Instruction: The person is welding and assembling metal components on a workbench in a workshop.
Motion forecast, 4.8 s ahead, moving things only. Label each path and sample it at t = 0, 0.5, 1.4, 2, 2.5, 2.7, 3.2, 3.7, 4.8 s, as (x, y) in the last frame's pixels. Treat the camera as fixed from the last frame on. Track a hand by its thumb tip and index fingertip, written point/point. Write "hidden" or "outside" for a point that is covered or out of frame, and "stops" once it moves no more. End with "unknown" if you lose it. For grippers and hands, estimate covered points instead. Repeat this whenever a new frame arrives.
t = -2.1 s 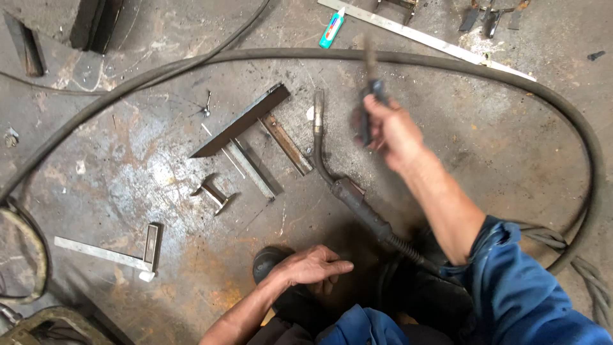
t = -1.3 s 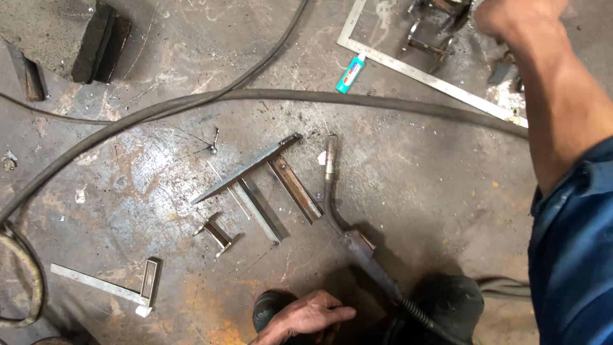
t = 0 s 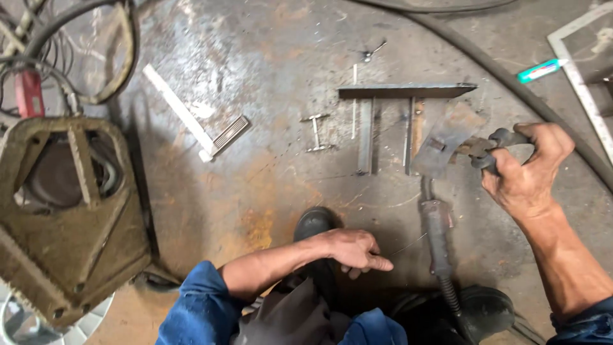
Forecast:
pliers with blue-grey handles: (493, 147) (410, 172) (359, 176) (348, 183) (364, 187) (374, 175) outside outside (470, 171)
small H-shaped steel bracket: (448, 142) (373, 147) (351, 148) (343, 145) stops
small H-shaped steel bracket: (607, 94) (607, 94) (607, 94) (607, 94) (607, 94) (607, 94) (607, 94) (607, 94) (423, 164)
left hand: (391, 267)/(363, 271) (389, 267)/(362, 270) (385, 276)/(360, 277) (383, 278)/(361, 278) (379, 278)/(353, 281) (390, 271)/(364, 274) (396, 273)/(372, 275) (394, 270)/(364, 273) (385, 189)/(374, 204)
right hand: (489, 158)/(497, 152) (402, 186)/(413, 177) (368, 192)/(358, 188) (358, 201)/(335, 208) (366, 206)/(366, 190) (375, 208)/(375, 189) outside outside (474, 191)/(476, 180)

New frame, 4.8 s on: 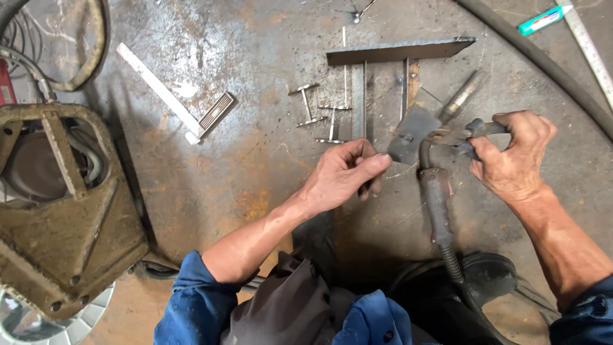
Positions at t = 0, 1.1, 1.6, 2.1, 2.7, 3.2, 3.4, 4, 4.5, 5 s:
pliers with blue-grey handles: (467, 136) (418, 145) (400, 155) (403, 160) (427, 160) (424, 172) (421, 169) (413, 145) (472, 114) outside
small H-shaped steel bracket: (418, 132) (401, 99) (382, 113) (387, 114) (392, 145) (382, 171) (378, 164) (383, 112) (459, 64) outside
left hand: (384, 158)/(372, 175) (340, 117)/(343, 122) (363, 131)/(357, 123) (370, 144)/(362, 137) (366, 161)/(372, 137) (359, 163)/(365, 141) (359, 161)/(364, 140) (352, 145)/(355, 137) (374, 161)/(366, 170) (375, 166)/(367, 176)
right hand: (470, 156)/(475, 144) (433, 162)/(413, 162) (412, 176)/(397, 169) (405, 188)/(405, 181) (426, 176)/(432, 166) (425, 182)/(426, 173) (417, 174)/(422, 171) (414, 167)/(421, 159) (461, 137)/(472, 131) outside

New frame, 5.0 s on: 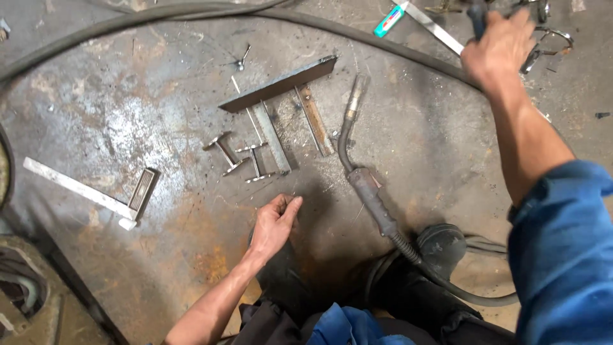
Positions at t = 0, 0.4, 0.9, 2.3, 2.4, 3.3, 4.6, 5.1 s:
pliers with blue-grey handles: (476, 13) (467, 35) (291, 169) (226, 167) (219, 164) (262, 186) (238, 171) (261, 184)
small H-shaped steel bracket: (226, 153) (226, 153) (226, 153) (220, 156) (202, 154) (226, 150) (211, 160) (212, 155)
left hand: (299, 201)/(298, 212) (303, 203)/(294, 215) (309, 226)/(297, 241) (307, 228)/(305, 231) (307, 227)/(305, 231) (298, 227)/(294, 236) (280, 222)/(280, 243) (283, 225)/(281, 246)
right hand: (480, 53)/(483, 33) (450, 64)/(460, 47) (308, 189)/(305, 170) (244, 175)/(255, 167) (243, 178)/(246, 166) (269, 206)/(272, 191) (250, 169)/(250, 181) (273, 191)/(269, 192)

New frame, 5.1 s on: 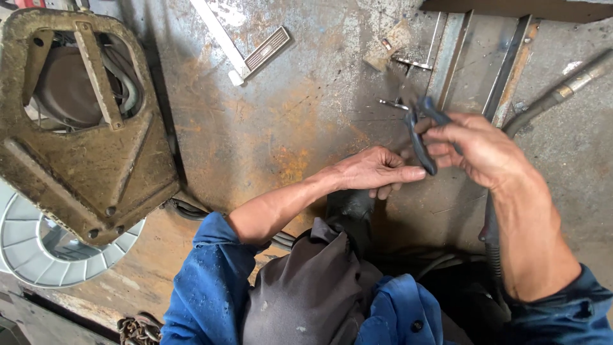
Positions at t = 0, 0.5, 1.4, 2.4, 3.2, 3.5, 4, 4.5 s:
pliers with blue-grey handles: (417, 113) (428, 94) (411, 107) (383, 120) (403, 110) (441, 75) (428, 117) (356, 112)
small H-shaped steel bracket: (386, 48) (386, 48) (390, 48) (377, 43) (377, 41) (386, 25) (395, 16) (395, 16)
left hand: (419, 174)/(392, 190) (417, 187)/(383, 197) (400, 196)/(372, 200) (399, 195)/(373, 198) (394, 202)/(366, 202) (392, 201)/(368, 201) (406, 165)/(399, 150) (367, 129)/(370, 132)
right hand: (430, 131)/(416, 128) (439, 114)/(424, 108) (413, 145)/(414, 138) (387, 153)/(391, 147) (397, 142)/(401, 136) (437, 113)/(445, 112) (414, 138)/(423, 142) (363, 172)/(372, 148)

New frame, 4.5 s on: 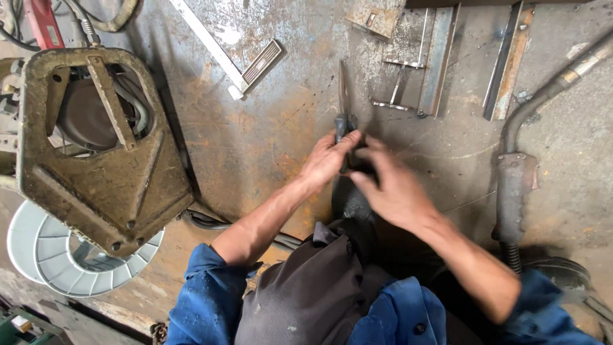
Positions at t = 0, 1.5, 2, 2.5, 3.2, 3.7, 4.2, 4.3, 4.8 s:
pliers with blue-grey handles: (344, 117) (347, 80) (342, 81) (339, 83) (337, 87) stops
MIG welding torch: (515, 180) outside outside outside (478, 166) (457, 151) (448, 148) stops
small H-shaped steel bracket: (374, 19) (375, 22) (372, 18) (364, 23) (366, 28) stops
left hand: (355, 132)/(362, 134) (347, 96)/(339, 99) (343, 99)/(336, 98) (344, 99)/(340, 96) (336, 105)/(330, 102) (335, 106)/(330, 103) (334, 106)/(329, 103) (333, 107)/(328, 104) (337, 106)/(332, 100)
right hand: (356, 174)/(362, 150) (610, 184)/outside (608, 181)/(612, 181) (601, 180)/(606, 174) (474, 170)/(471, 168) (460, 151)/(458, 150) (452, 149)/(451, 146) (451, 149)/(450, 146) (447, 147)/(450, 150)

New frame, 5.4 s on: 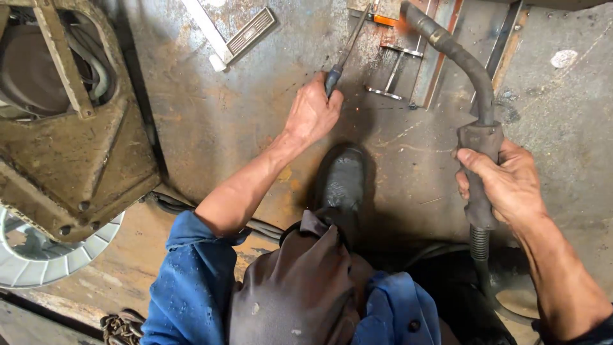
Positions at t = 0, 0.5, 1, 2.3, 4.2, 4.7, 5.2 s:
pliers with blue-grey handles: (336, 70) (332, 58) (321, 105) (319, 48) hidden hidden hidden
MIG welding torch: (480, 151) (478, 154) (476, 155) (467, 158) (511, 119) (497, 104) (474, 105)
small H-shaped steel bracket: (374, 11) (376, 7) (356, 33) (360, 25) hidden hidden hidden
left hand: (333, 91)/(327, 87) (330, 80)/(331, 72) (310, 127)/(303, 110) (299, 68)/(311, 76) (285, 60)/(279, 60) (281, 58)/(283, 59) unknown
right hand: (460, 153)/(462, 150) (458, 156)/(460, 153) (456, 160)/(458, 158) (447, 164)/(450, 159) (510, 105)/(493, 122) (491, 106)/(479, 115) (461, 108)/(448, 97)

